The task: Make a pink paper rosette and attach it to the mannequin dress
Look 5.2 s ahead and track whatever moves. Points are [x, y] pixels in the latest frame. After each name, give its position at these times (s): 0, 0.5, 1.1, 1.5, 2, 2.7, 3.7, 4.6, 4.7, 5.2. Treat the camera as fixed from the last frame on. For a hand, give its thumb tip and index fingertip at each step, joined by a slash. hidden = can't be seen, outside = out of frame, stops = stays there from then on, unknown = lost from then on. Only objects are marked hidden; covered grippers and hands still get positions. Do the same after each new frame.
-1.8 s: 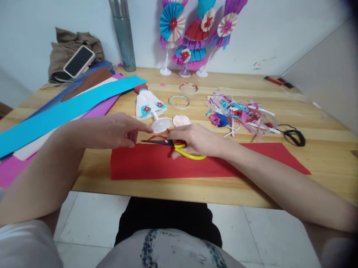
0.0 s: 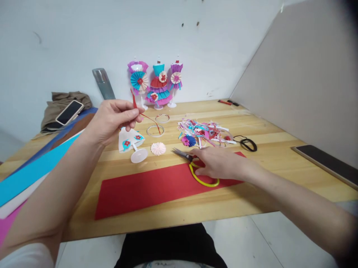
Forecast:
thin red paper strip: [141, 114] [154, 129] [152, 138] [152, 139] [152, 128] [151, 135] [152, 129] [146, 127] stops
left hand: [142, 112]/[141, 115] [148, 132]/[149, 128] [153, 138]/[150, 142] [156, 141]/[147, 147] [153, 131]/[147, 137] [156, 139]/[149, 144] [159, 130]/[154, 139] [152, 124]/[150, 128] [154, 127]/[151, 130] [138, 117]/[137, 119]
right hand: [197, 169]/[187, 158] [155, 129]/[154, 134] [159, 133]/[159, 137] [158, 132]/[157, 136] [157, 138]/[157, 140] [157, 130]/[153, 128] [157, 133]/[160, 133] [157, 128]/[157, 132] [153, 135]/[157, 137] [152, 135]/[159, 137]

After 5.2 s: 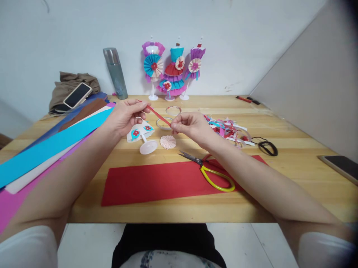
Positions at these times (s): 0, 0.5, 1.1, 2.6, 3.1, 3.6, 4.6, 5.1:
scissors with yellow and red handles: [208, 167] [208, 167] [208, 167] [208, 167] [205, 168] [207, 158] [156, 156] [167, 149]
thin red paper strip: [159, 116] [146, 104] [158, 119] [158, 122] stops
long red paper sheet: [182, 181] [182, 181] [182, 181] [182, 181] [189, 180] [186, 180] [184, 171] [186, 167]
left hand: [151, 104]/[150, 106] [126, 94]/[125, 94] [115, 73]/[117, 90] [119, 171]/[118, 172] [117, 166]/[115, 173] [118, 174]/[114, 176] [117, 168]/[116, 155] [128, 160]/[124, 156]
right hand: [166, 126]/[173, 129] [161, 112]/[164, 115] [164, 119]/[165, 123] unknown

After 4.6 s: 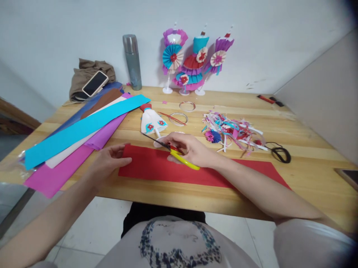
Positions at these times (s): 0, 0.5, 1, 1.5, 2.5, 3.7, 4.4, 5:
scissors with yellow and red handles: [172, 151] [183, 146] [189, 142] [190, 139] [190, 138] [193, 137] [193, 136] [189, 136]
long red paper sheet: [199, 167] [201, 166] [209, 159] [208, 159] [209, 158] [209, 156] stops
left hand: [136, 157]/[133, 145] [148, 152]/[142, 147] [157, 135]/[151, 132] [162, 134]/[159, 131] [164, 131]/[163, 128] [165, 129]/[163, 125] [165, 129]/[161, 126] [168, 130]/[165, 126]
right hand: [164, 158]/[161, 147] [171, 162]/[172, 141] [176, 158]/[174, 135] [178, 153]/[174, 130] [180, 151]/[174, 132] [183, 150]/[178, 133] [184, 147]/[179, 134] [178, 144]/[176, 128]

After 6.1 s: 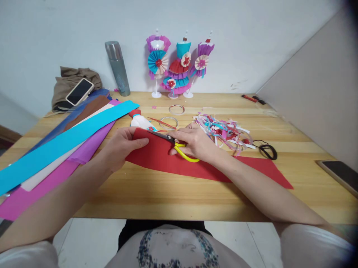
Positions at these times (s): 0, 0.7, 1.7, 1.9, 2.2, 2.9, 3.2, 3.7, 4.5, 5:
scissors with yellow and red handles: [176, 143] [177, 142] [200, 174] [189, 181] [188, 180] [209, 90] [209, 93] [209, 96] [205, 98] [196, 106]
thin red paper strip: [162, 122] [162, 122] [162, 122] [169, 123] [169, 124] [198, 104] [203, 103] [205, 108] [197, 107] [190, 100]
long red paper sheet: [204, 163] [206, 164] [198, 169] stops
right hand: [166, 154]/[164, 138] [165, 153]/[164, 135] [202, 179]/[192, 170] [190, 186]/[180, 174] [191, 185]/[181, 173] [191, 92]/[201, 89] [193, 97]/[202, 90] [191, 97]/[198, 95] [191, 98]/[197, 95] [184, 113]/[187, 104]

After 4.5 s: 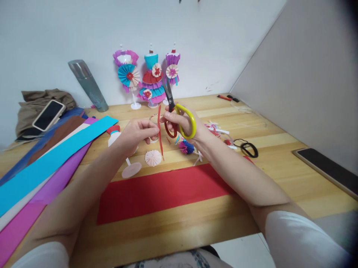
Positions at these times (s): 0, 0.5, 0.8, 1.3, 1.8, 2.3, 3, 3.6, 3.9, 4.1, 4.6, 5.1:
scissors with yellow and red handles: [175, 112] [168, 121] [169, 119] [166, 123] [165, 124] [167, 121] [167, 120] [165, 130] stops
thin red paper strip: [159, 130] [151, 123] [149, 123] [146, 122] [145, 123] [145, 120] [142, 118] [136, 114] [133, 113] stops
left hand: [161, 132]/[158, 135] [154, 123]/[152, 127] [153, 122]/[150, 126] [150, 120]/[148, 124] [153, 118]/[148, 124] [155, 117]/[149, 123] [150, 118]/[147, 120] [145, 115]/[143, 118] stops
right hand: [161, 114]/[167, 109] [156, 130]/[159, 119] [155, 125]/[160, 118] [154, 133]/[157, 122] [152, 134]/[156, 123] [152, 129]/[159, 119] [153, 125]/[158, 120] [150, 132]/[161, 133] [151, 137]/[158, 132] [152, 135]/[158, 129] [150, 134]/[159, 127] [150, 132]/[160, 127]

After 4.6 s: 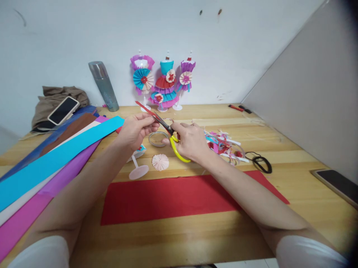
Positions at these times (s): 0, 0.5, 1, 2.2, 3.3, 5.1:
scissors with yellow and red handles: [173, 136] [173, 135] [173, 135] [173, 135] [172, 135] [164, 203]
thin red paper strip: [152, 114] [151, 114] [152, 117] [153, 117] [156, 120] [156, 130]
left hand: [158, 118]/[157, 119] [157, 118]/[157, 119] [155, 118]/[156, 120] [159, 122]/[160, 121] [158, 122]/[160, 123] [160, 136]/[159, 135]
right hand: [160, 137]/[169, 131] [161, 135]/[170, 131] [162, 136]/[171, 132] [162, 137]/[170, 135] [162, 137]/[170, 134] [168, 147]/[162, 146]

